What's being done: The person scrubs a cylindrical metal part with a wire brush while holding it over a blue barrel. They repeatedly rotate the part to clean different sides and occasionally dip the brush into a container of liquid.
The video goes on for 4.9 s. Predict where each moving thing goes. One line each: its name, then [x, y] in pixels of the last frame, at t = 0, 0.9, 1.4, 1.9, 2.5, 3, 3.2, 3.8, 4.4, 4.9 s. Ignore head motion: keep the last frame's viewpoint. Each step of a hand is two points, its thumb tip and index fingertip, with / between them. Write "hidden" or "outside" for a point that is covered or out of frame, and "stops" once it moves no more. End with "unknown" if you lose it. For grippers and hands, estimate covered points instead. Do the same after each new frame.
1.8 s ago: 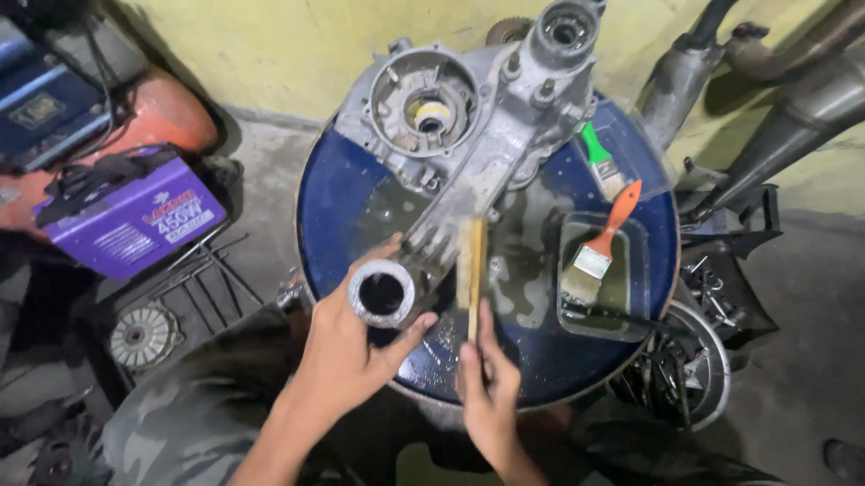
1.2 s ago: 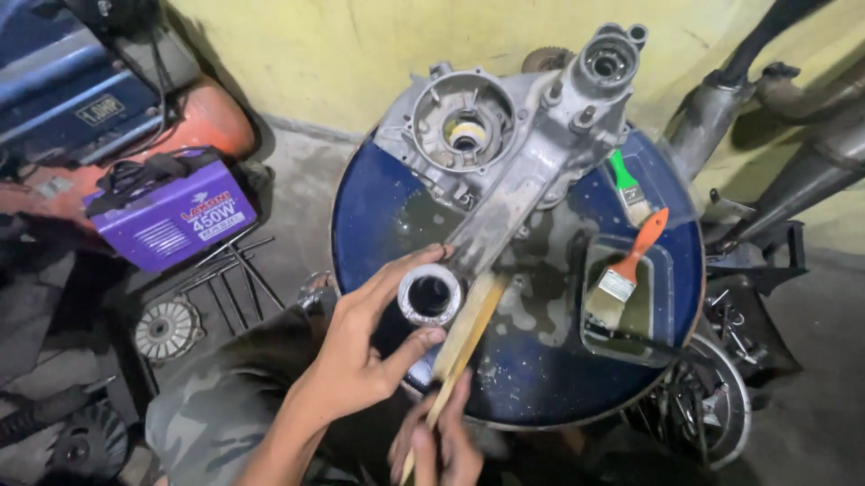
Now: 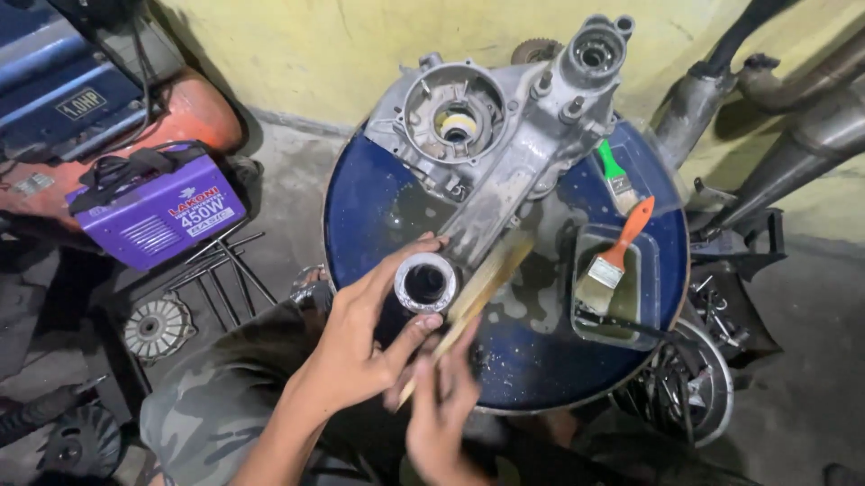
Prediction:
wooden wire brush: [466, 313] [452, 344] [443, 353] [478, 293] [452, 359] [742, 180] [703, 170] [722, 154] [793, 166] [857, 186]
orange-handled paintbrush: [612, 258] [612, 258] [612, 258] [612, 258] [612, 258] [612, 258] [612, 258] [642, 252] [684, 276] [715, 258]
left hand: [437, 313]/[436, 247] [446, 314]/[437, 243] [443, 316]/[437, 246] [439, 312]/[435, 244] [444, 316]/[434, 246] [470, 292]/[412, 242] [476, 296]/[434, 249] [446, 311]/[422, 255] [408, 317]/[403, 269] [387, 331]/[382, 286]
right hand: [423, 359]/[474, 312] [406, 391]/[458, 349] [402, 398]/[451, 354] [442, 334]/[483, 296] [426, 404]/[463, 353] [705, 244]/[735, 231] [651, 218]/[697, 210] [649, 226]/[688, 218] [711, 232]/[741, 236] [742, 211]/[783, 222]

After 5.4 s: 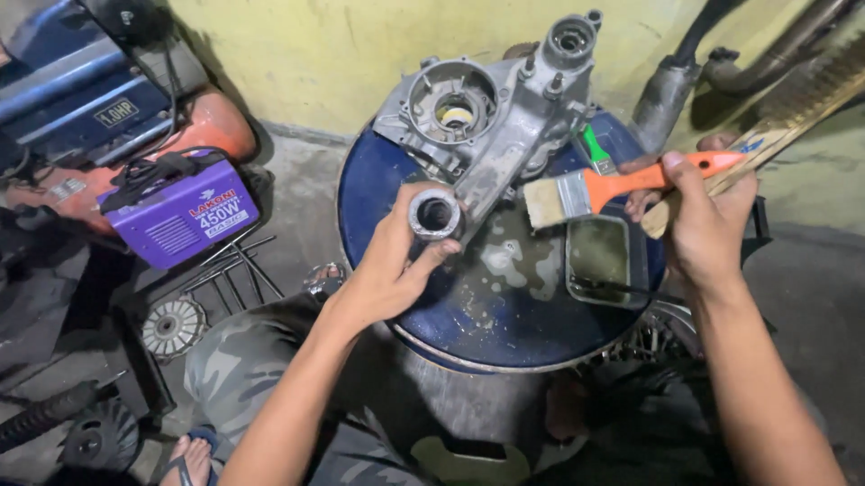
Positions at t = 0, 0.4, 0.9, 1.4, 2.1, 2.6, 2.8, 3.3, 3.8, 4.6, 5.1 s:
gray metal engine crankcase: [496, 135] [495, 125] [498, 111] [501, 112] [501, 119] [503, 126] [503, 134] [507, 135] [508, 133] [508, 131] [500, 125]
wooden wire brush: [770, 142] [775, 132] [766, 148] [727, 176] [724, 153] [740, 117] [687, 141] [646, 164] [616, 245] [545, 258] [598, 261]
orange-handled paintbrush: [622, 185] [638, 162] [631, 151] [568, 166] [574, 149] [637, 193] [616, 205] [595, 181] stops
left hand: [459, 238]/[447, 199] [456, 219]/[441, 178] [478, 160]/[462, 120] [474, 162]/[465, 124] [472, 168]/[466, 132] [472, 222]/[466, 175] [471, 248]/[465, 201] [481, 252]/[466, 205] [494, 266]/[468, 205] [488, 262]/[471, 204] [444, 251]/[451, 197]
right hand: [668, 155]/[701, 163] [691, 136]/[727, 142] [713, 131]/[740, 131] [641, 178]/[680, 184] [672, 163]/[684, 152] [672, 173]/[679, 176] [637, 186]/[634, 194] [627, 211]/[644, 193] [660, 269]/[618, 235] [558, 273]/[550, 281] [638, 273]/[622, 244]

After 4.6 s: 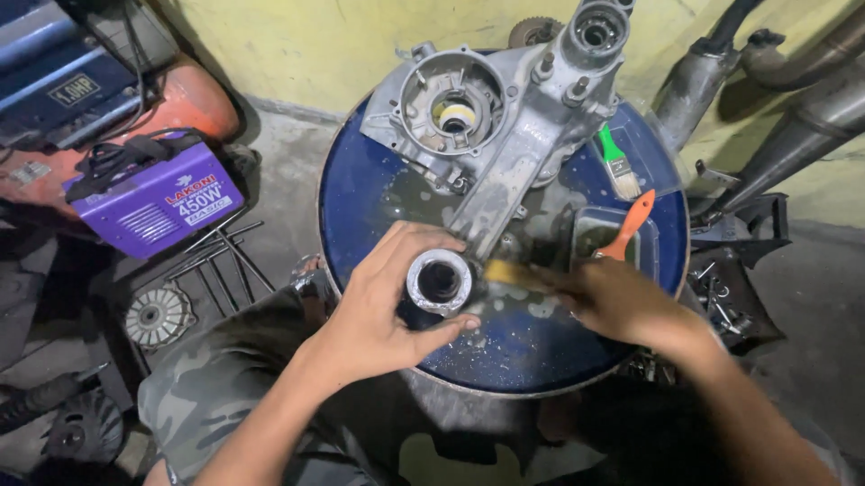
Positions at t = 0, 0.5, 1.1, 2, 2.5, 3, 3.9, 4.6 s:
gray metal engine crankcase: [510, 149] [492, 144] [493, 142] [512, 143] [517, 137] stops
wooden wire brush: [547, 281] [609, 308] [541, 289] [521, 299] [548, 258] [495, 301] [511, 311] [496, 262]
left hand: [479, 322]/[461, 250] [426, 311]/[436, 244] [425, 306]/[443, 238] [429, 305]/[452, 239] [463, 311]/[462, 225] [470, 319]/[444, 220] [474, 304]/[448, 252] [475, 317]/[455, 252]
right hand: [561, 300]/[551, 305] [655, 326]/[639, 293] [585, 288]/[563, 266] [550, 296]/[528, 261] [562, 314]/[557, 330] [500, 374]/[518, 312] [527, 397]/[533, 316] [513, 340]/[513, 264]

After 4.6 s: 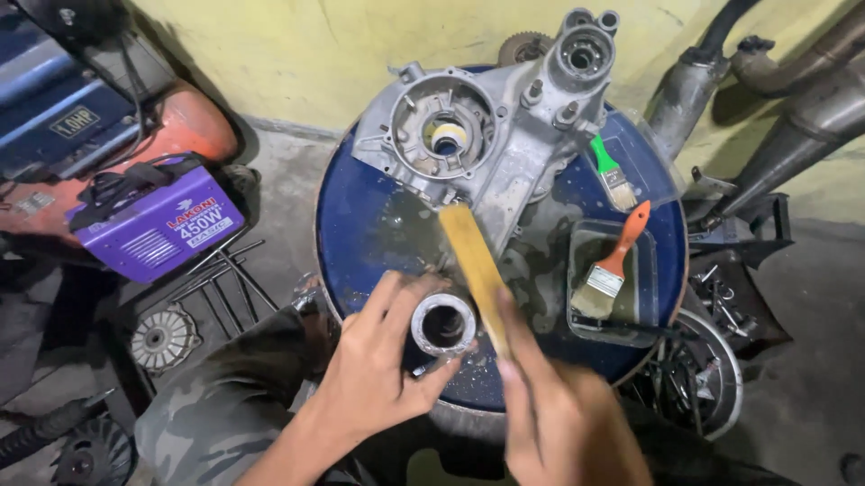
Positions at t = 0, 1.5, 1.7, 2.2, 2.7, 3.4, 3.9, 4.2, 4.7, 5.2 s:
wooden wire brush: [487, 290] [476, 369] [483, 321] [458, 364] [441, 387] [466, 355] [416, 436] [463, 371] [532, 280] [490, 361]
left hand: [465, 352]/[444, 285] [458, 342]/[441, 279] [460, 347]/[444, 286] [461, 350]/[452, 280] [460, 353]/[451, 284] [460, 351]/[450, 283] [459, 351]/[452, 281] [461, 345]/[453, 277] [452, 322]/[434, 267] [456, 335]/[427, 278]
right hand: [506, 370]/[503, 292] [464, 419]/[486, 371] [462, 363]/[499, 320] [430, 406]/[477, 352] [411, 427]/[455, 377] [441, 394]/[480, 336] [421, 389]/[432, 345] [465, 332]/[450, 329] [527, 317]/[527, 298] [496, 373]/[488, 331]

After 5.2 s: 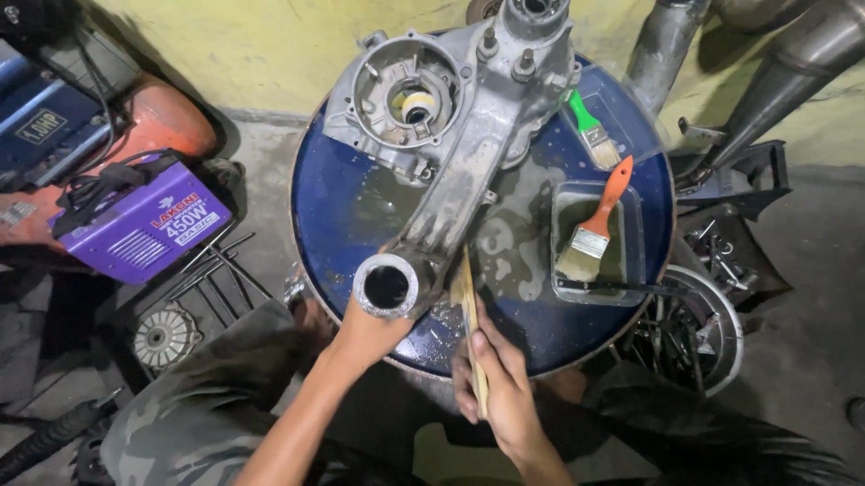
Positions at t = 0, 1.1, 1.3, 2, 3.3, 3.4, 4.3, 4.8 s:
wooden wire brush: [470, 324] [459, 346] [464, 305] [454, 346] [452, 328] [452, 328] [455, 313] [488, 257]
left hand: [432, 301]/[398, 246] [415, 311]/[415, 307] [399, 313]/[415, 287] [395, 299]/[411, 277] [388, 301]/[404, 280] [387, 303]/[404, 282] [389, 296]/[406, 284] [386, 295]/[404, 285]
right hand: [475, 335]/[468, 295] [464, 351]/[451, 313] [459, 288]/[446, 298] [456, 384]/[454, 333] unknown

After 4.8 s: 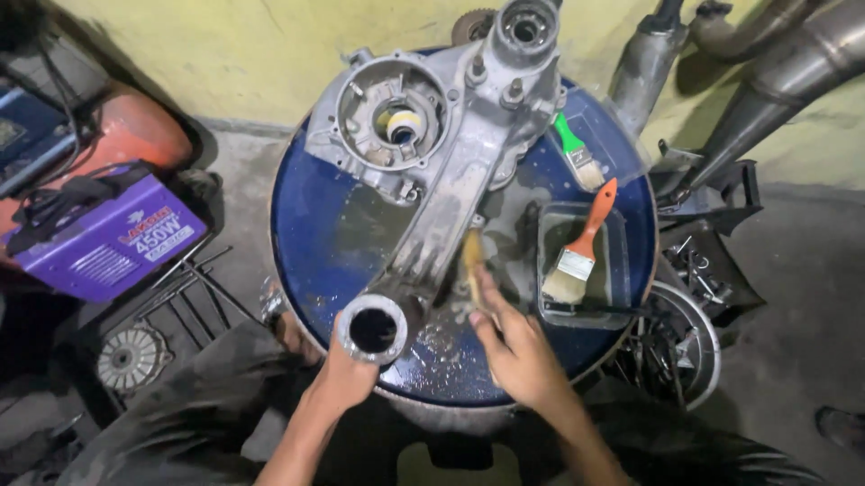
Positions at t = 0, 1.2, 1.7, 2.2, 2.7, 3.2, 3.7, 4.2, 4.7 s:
wooden wire brush: [478, 283] [438, 375] [436, 333] [426, 374] [420, 386] [473, 300] [467, 355] [443, 334] [450, 336]
left hand: [374, 327]/[392, 313] [378, 338]/[392, 328] [376, 336]/[389, 331] [372, 341]/[389, 275] [367, 347]/[379, 263] [376, 338]/[383, 263] [395, 358]/[380, 266] [387, 345]/[389, 271] [391, 346]/[388, 272]
right hand: [474, 319]/[478, 267] [429, 397]/[446, 338] [423, 362]/[420, 323] [395, 414]/[440, 350] [382, 435]/[438, 362] [468, 343]/[478, 285] [464, 420]/[483, 352] [433, 411]/[454, 339] [466, 427]/[458, 352]

